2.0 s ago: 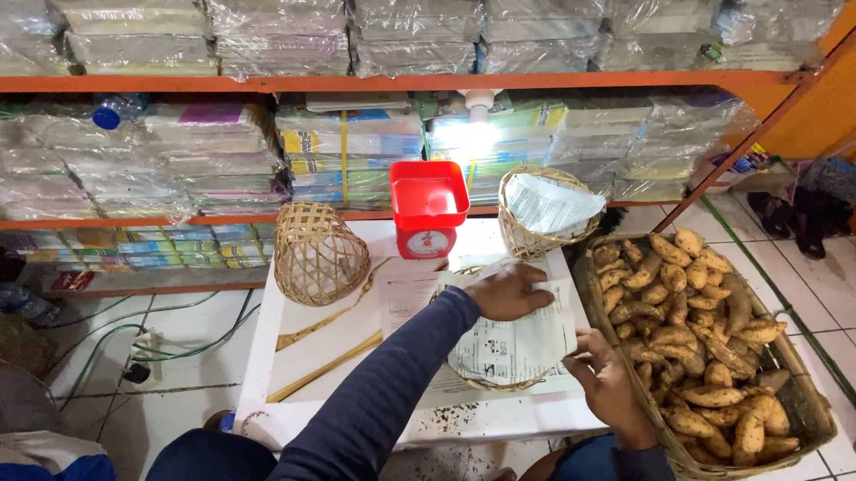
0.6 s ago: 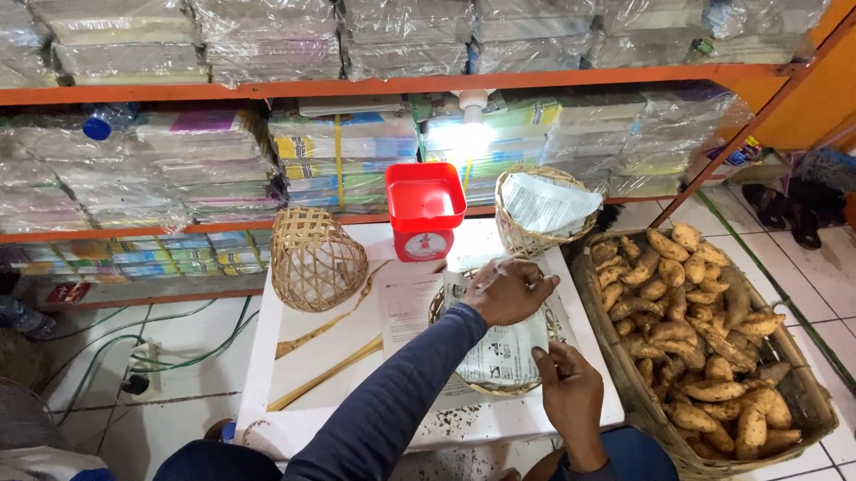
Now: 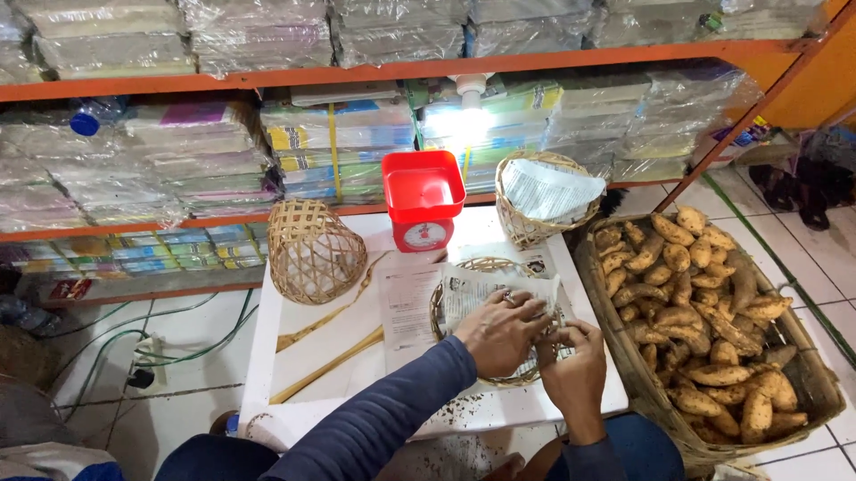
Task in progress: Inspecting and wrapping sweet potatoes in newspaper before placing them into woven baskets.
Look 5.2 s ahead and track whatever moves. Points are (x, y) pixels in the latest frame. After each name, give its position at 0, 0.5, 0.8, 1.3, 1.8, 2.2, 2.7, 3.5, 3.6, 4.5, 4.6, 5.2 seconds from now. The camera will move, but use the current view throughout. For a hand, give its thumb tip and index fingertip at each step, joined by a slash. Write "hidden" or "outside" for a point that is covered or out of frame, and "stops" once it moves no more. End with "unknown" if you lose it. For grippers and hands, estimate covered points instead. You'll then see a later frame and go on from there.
left hand: (540, 340)/(555, 316) (543, 361)/(533, 288) (540, 366)/(532, 289) (541, 291)/(551, 251) (543, 285)/(552, 288) (538, 286)/(529, 283) (479, 304)/(468, 272) (452, 297)/(451, 295) (456, 295)/(456, 291) (457, 300)/(460, 292) (455, 299)/(456, 293) (460, 310)/(454, 305)
right hand: (543, 340)/(546, 345) (538, 303)/(553, 292) (542, 291)/(551, 288) (561, 288)/(553, 286) (544, 305)/(545, 292) (545, 302)/(547, 301) (541, 307)/(547, 303) (465, 294)/(454, 259) (464, 284)/(450, 259) (470, 294)/(458, 283) (467, 292)/(456, 289) (458, 291)/(469, 263)

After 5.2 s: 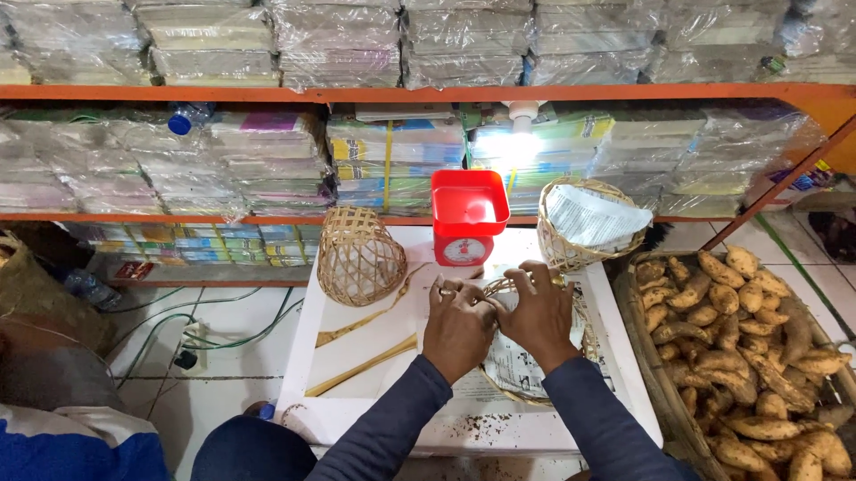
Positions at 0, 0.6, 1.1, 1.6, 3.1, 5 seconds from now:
left hand: (496, 323)/(491, 317) (514, 379)/(509, 307) (507, 379)/(515, 325) (520, 375)/(518, 318) (496, 363)/(498, 305) unknown
right hand: (495, 305)/(508, 279) (517, 352)/(545, 306) (539, 381)/(545, 323) (548, 370)/(548, 321) (566, 379)/(567, 362) (571, 373)/(569, 374)

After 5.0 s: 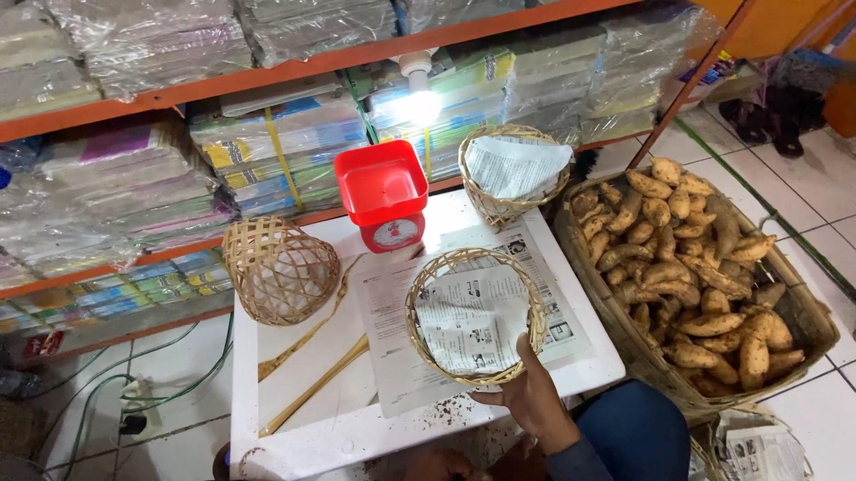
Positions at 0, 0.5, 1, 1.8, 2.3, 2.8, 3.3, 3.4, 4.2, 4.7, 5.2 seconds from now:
woven bamboo basket with newspaper cover: (475, 317) (474, 318) (473, 313) (547, 265) stops
folded newspaper cover sheet: (472, 318) (472, 319) (471, 314) (545, 263) (540, 262) (542, 267) stops
right hand: (523, 340)/(524, 335) (554, 337)/(541, 321) (512, 352)/(500, 344) (568, 309)/(564, 302) (558, 308)/(553, 300) (563, 298)/(545, 290) (551, 299)/(547, 294) (550, 299)/(544, 293) (546, 301)/(535, 295) (568, 303)/(555, 295) (587, 331)/(576, 318)

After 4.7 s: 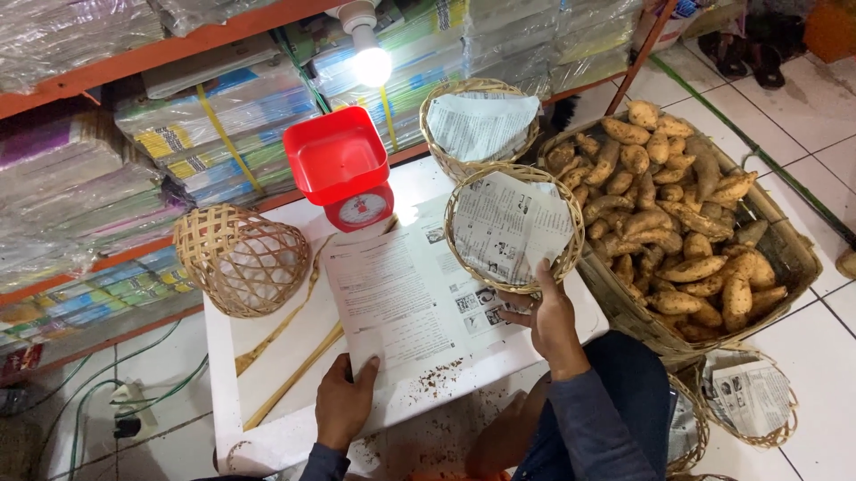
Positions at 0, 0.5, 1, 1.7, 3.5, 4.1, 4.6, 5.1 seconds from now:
left hand: (374, 357)/(368, 371) (372, 359)/(365, 361) (372, 358)/(358, 353) (371, 360)/(362, 358) (373, 362)/(357, 353) (380, 369)/(338, 344) (380, 366)/(345, 350) (383, 353)/(351, 343)
right hand: (540, 262)/(529, 255) (564, 288)/(553, 277) (568, 297)/(557, 315) (547, 305)/(545, 301) unknown

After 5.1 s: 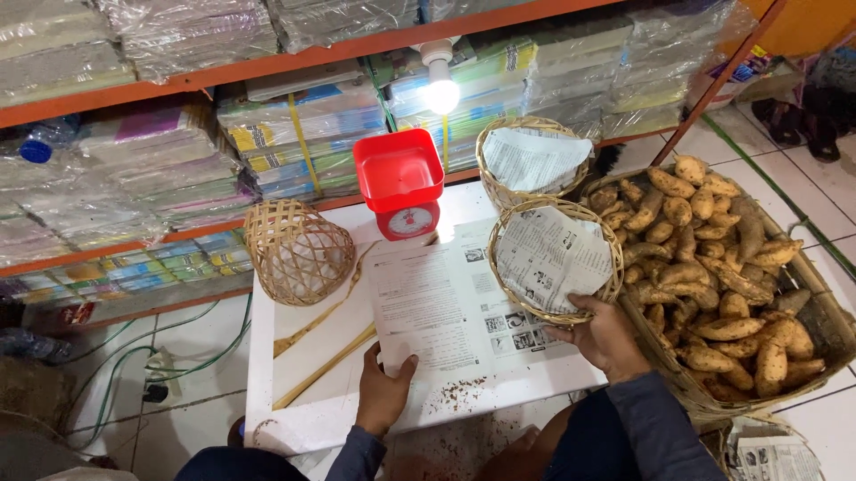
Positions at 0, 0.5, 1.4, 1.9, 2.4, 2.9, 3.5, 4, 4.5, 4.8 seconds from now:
woven bamboo basket with newspaper cover: (555, 262) (557, 259) (558, 262) (556, 264) (555, 270) (546, 273) (363, 291) (298, 243) (295, 214) (294, 220)
folded newspaper cover sheet: (552, 261) (556, 258) (555, 260) (554, 262) (554, 268) (544, 270) (363, 288) (298, 239) (294, 210) (293, 217)
empty woven bamboo basket: (300, 253) (300, 253) (300, 253) (298, 255) (300, 256) (271, 242) (171, 260) (128, 275) (147, 273) (155, 270)
left hand: (414, 357)/(382, 343) (397, 382)/(374, 360) (331, 309)/(303, 282) (296, 263)/(275, 238) (294, 262)/(273, 241) (259, 275)/(224, 262) (146, 321)/(125, 328) (113, 338)/(97, 349) (122, 331)/(111, 343) (127, 327)/(114, 339)
right hand: (569, 297)/(564, 286) (575, 293)/(566, 281) (583, 286)/(573, 282) (574, 303)/(581, 302) (576, 314)/(572, 293) (567, 325)/(559, 303) (395, 341)/(388, 335) (317, 287)/(321, 269) (308, 244)/(309, 241) (309, 232)/(310, 238)

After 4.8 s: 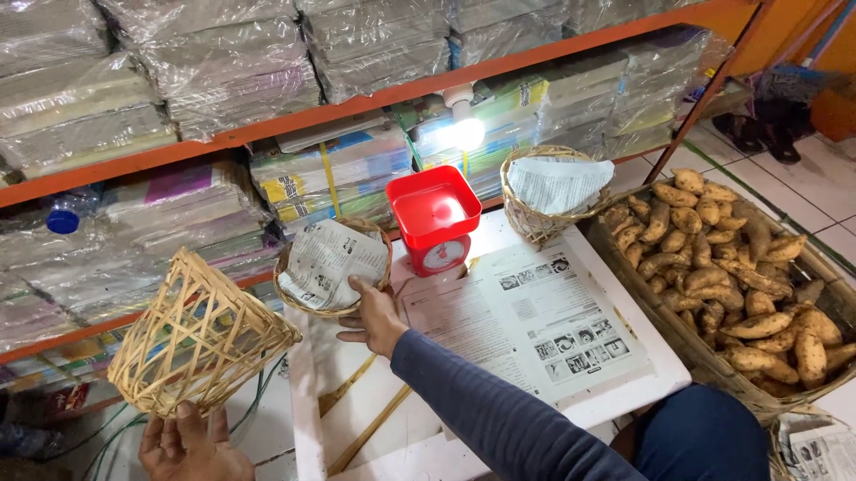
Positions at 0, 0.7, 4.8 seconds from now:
woven bamboo basket with newspaper cover: (333, 267) (337, 264) (372, 263)
folded newspaper cover sheet: (332, 265) (335, 260) (368, 258)
empty woven bamboo basket: (199, 335) (216, 337) (389, 382)
left hand: (178, 403)/(159, 419) (190, 402)/(167, 418) (545, 441)/(543, 471)
right hand: (354, 277)/(350, 284) (369, 284)/(364, 281) (785, 360)/(751, 387)

